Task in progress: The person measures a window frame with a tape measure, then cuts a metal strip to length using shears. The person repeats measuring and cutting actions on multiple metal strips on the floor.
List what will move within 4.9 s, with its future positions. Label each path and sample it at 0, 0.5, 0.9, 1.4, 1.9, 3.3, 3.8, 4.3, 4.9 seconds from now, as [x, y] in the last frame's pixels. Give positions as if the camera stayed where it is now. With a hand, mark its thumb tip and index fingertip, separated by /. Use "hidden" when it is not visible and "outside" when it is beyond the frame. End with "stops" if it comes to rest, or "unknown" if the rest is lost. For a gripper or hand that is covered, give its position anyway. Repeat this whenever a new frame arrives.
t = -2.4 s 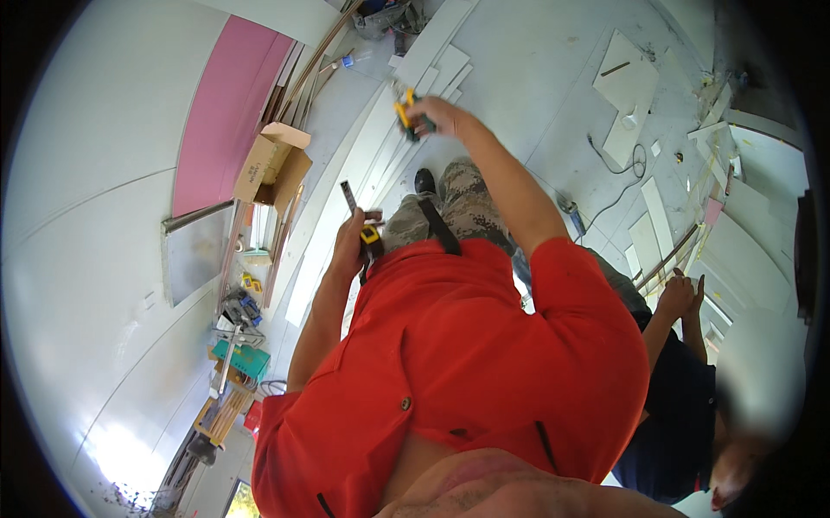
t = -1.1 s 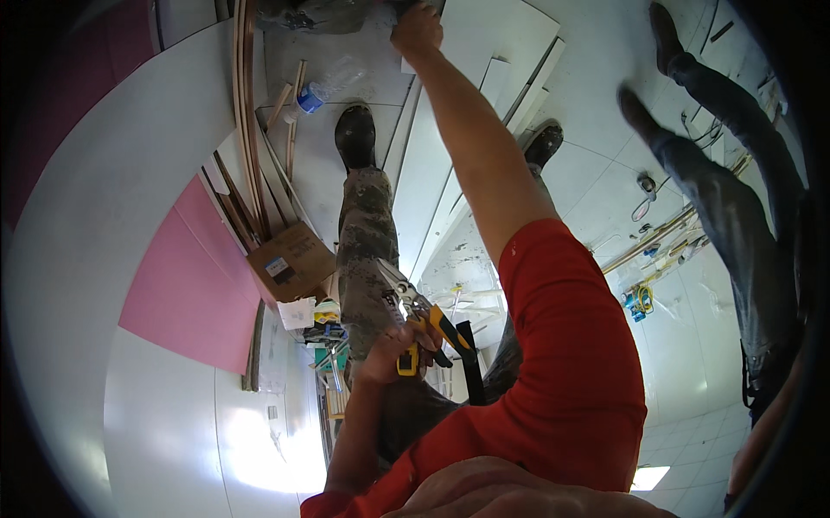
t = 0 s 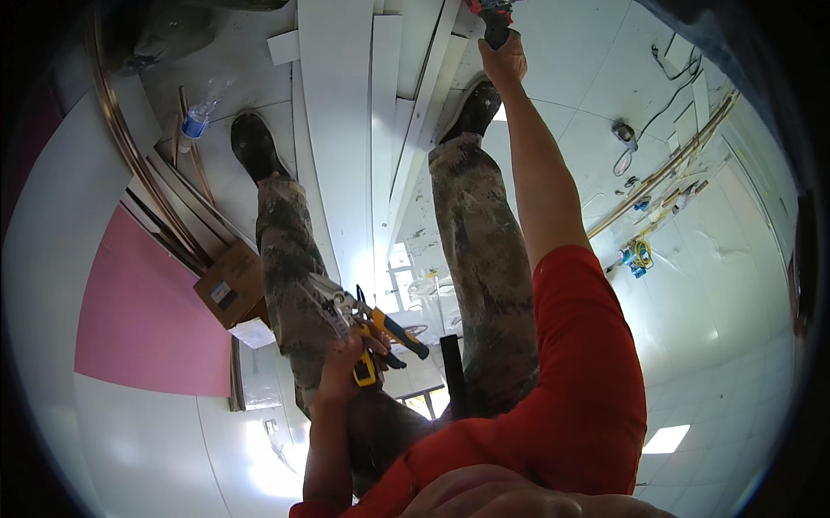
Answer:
yellow and green metal shears: [370, 317] [373, 300] [433, 435] [583, 453] [613, 406] [567, 391] [577, 386] [586, 387] [584, 390]
black and yellow tape measure: [364, 370] [365, 348] [385, 454] [541, 483] [597, 406] [561, 390] [575, 392] [583, 373] [583, 381]
red and black cordless drill: [494, 16] [517, 14] [642, 442] stops
left hand: [352, 337]/[377, 335] [355, 312]/[379, 317] [409, 452]/[418, 434] [582, 466]/[553, 469] [612, 402]/[598, 402] [568, 390]/[559, 391] [584, 393]/[575, 392] [597, 371]/[591, 372] [595, 380]/[590, 382]
right hand: [483, 44]/[509, 35] [534, 64]/[536, 55] [467, 404]/[449, 355] [587, 454]/[572, 445] [613, 407]/[612, 402] [565, 395]/[568, 385] [575, 388]/[576, 382] [585, 388]/[584, 384] [583, 392]/[582, 387]

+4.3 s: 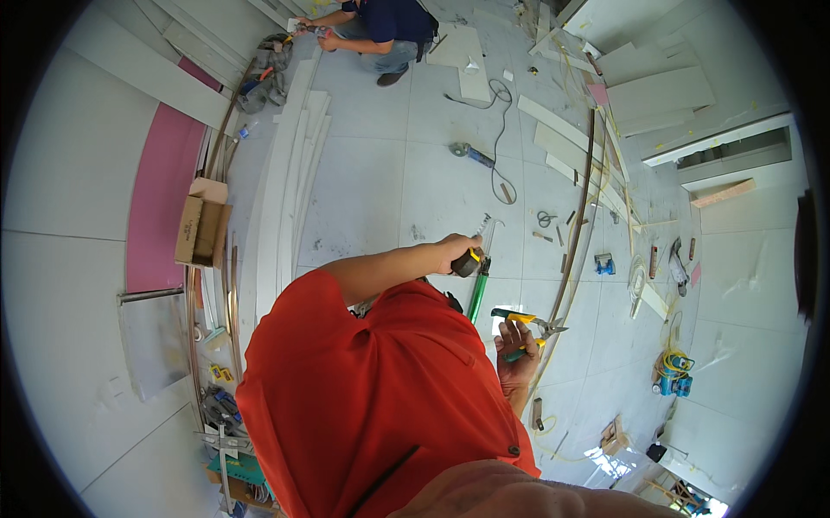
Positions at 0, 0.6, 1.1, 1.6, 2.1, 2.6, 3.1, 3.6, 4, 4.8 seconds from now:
yellow and green metal shears: [532, 330] [525, 332] [524, 340] [559, 357] [560, 375] [578, 354] [573, 351] [564, 353] [509, 314] [320, 64]
black and yellow tape measure: [467, 262] [454, 245] [449, 267] [473, 325] [494, 331] [479, 302] [467, 306] [448, 311] [386, 283] [268, 126]
left hand: [483, 238]/[483, 256] [464, 220]/[467, 239] [470, 240]/[466, 264] [510, 338]/[485, 342] [517, 356]/[500, 349] [510, 320]/[493, 315] [499, 320]/[484, 318] [481, 324]/[464, 322] [423, 293]/[405, 294] [283, 107]/[281, 123]
right hand: [532, 333]/[520, 323] [524, 333]/[513, 323] [524, 336]/[510, 329] [547, 348]/[541, 332] [548, 365]/[540, 361] [568, 348]/[560, 345] [565, 347]/[556, 343] [549, 347]/[542, 343] [492, 310]/[484, 307] [307, 73]/[305, 81]

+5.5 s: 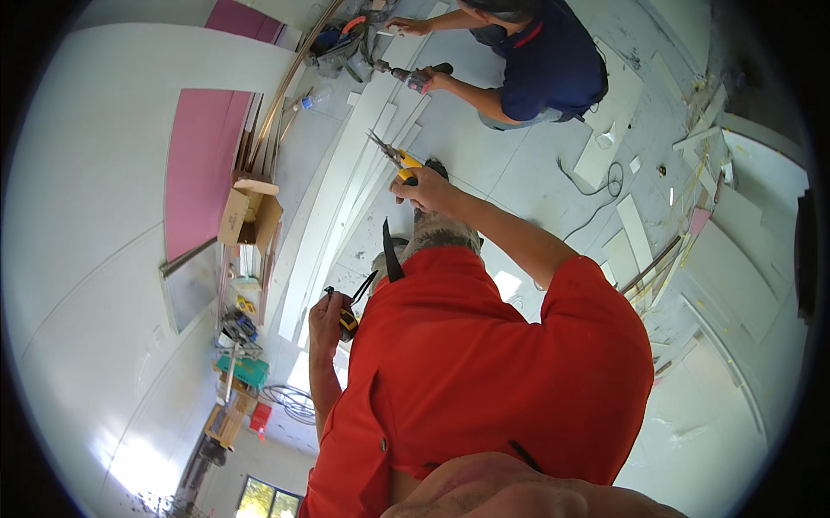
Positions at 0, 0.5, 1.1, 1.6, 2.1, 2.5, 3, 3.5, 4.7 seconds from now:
yellow and green metal shears: [398, 158] [368, 163] [383, 193] [390, 234] [384, 276] [386, 291] [392, 294] [395, 301] [439, 509]
black and yellow tape measure: [345, 322] [369, 333] [375, 345] [386, 366] [407, 382] [414, 383] [414, 382] [421, 383] [429, 390]
left hand: [337, 294]/[351, 305] [355, 305]/[370, 314] [361, 320]/[376, 326] [371, 346]/[385, 349] [389, 369]/[403, 368] [395, 371]/[409, 369] [395, 371]/[409, 368] [402, 373]/[415, 369] [413, 380]/[425, 377]
right hand: [393, 189]/[397, 191] [370, 192]/[376, 194] [385, 222]/[391, 220] [395, 263]/[401, 260] [397, 298]/[401, 292] [400, 313]/[405, 306] [406, 314]/[410, 307] [409, 320]/[414, 314] outside/[477, 514]

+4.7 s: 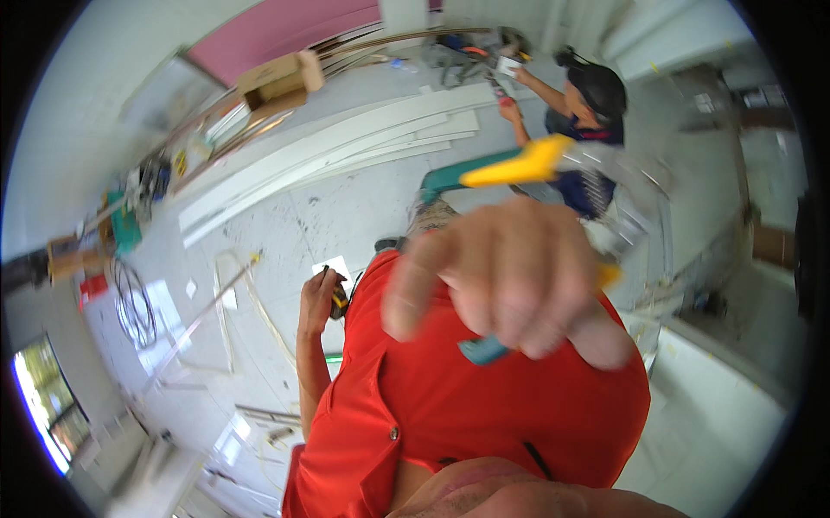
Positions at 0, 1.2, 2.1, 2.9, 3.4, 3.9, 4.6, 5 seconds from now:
yellow and green metal shears: [558, 175] [128, 300] [118, 280] [101, 321] [93, 331] [91, 354] [96, 363] [97, 374]
black and yellow tape measure: [337, 300] [303, 343] [219, 382] [165, 388] [137, 382] [129, 381] [122, 395] [115, 389]
left hand: [334, 271]/[343, 284] [283, 328]/[301, 331] [208, 377]/[217, 374] [156, 383]/[163, 381] [132, 377]/[138, 377] [124, 378]/[130, 377] [117, 390]/[123, 392] [113, 387]/[116, 388]
right hand: [617, 355]/[541, 344] [126, 389]/[170, 361] [109, 273]/[112, 281] [95, 317]/[98, 321] [94, 336]/[97, 336] [95, 359]/[97, 359] [99, 367]/[99, 363] [98, 376]/[98, 371]

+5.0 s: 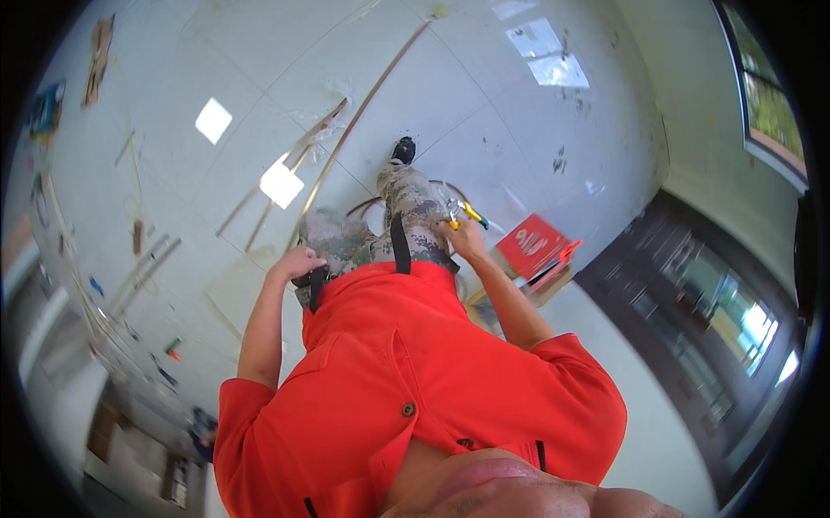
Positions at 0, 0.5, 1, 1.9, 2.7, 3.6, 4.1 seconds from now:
yellow and green metal shears: [459, 212] [506, 161] [579, 39] [720, 91] [724, 141] [746, 116] [742, 120]
black and yellow tape measure: [307, 275] [331, 216] [484, 52] [715, 97] [673, 273] [692, 148] [680, 130]
left hand: [324, 263]/[309, 268] [345, 206]/[338, 209] [519, 45]/[516, 31] [719, 92]/[709, 90] [727, 149]/[724, 150] [747, 124]/[746, 121] [745, 127]/[742, 125]
right hand: [440, 225]/[448, 226] [485, 179]/[487, 177] [583, 51]/[586, 57] [718, 90]/[711, 88] [680, 277]/[670, 277] [697, 141]/[689, 143] [683, 138]/[678, 133]

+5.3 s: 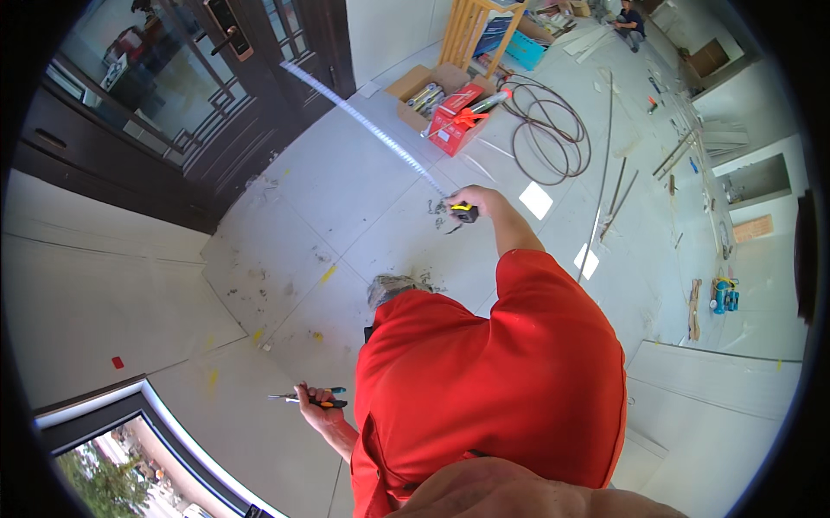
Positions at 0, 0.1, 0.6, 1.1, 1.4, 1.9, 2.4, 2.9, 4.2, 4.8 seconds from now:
yellow and green metal shears: [311, 398] [311, 397] [298, 364] [309, 359] [332, 370] [368, 411] [378, 485] outside outside outside
black and yellow tape measure: [463, 211] [484, 198] [547, 146] [439, 218] [346, 301] [356, 367] [286, 372] [240, 411] [175, 408] [182, 391]
left hand: [293, 387]/[302, 386] [296, 386]/[304, 384] [286, 352]/[295, 350] [298, 346]/[305, 344] [312, 362]/[310, 359] [345, 412]/[350, 407] [359, 490]/[367, 486] outside outside outside
right hand: [444, 200]/[446, 208] [471, 183]/[470, 190] [544, 136]/[540, 137] [424, 224]/[428, 225] [335, 317]/[340, 317] [356, 383]/[362, 377] [292, 383]/[292, 371] [245, 408]/[245, 399] [183, 402]/[182, 394] [182, 396]/[181, 389]

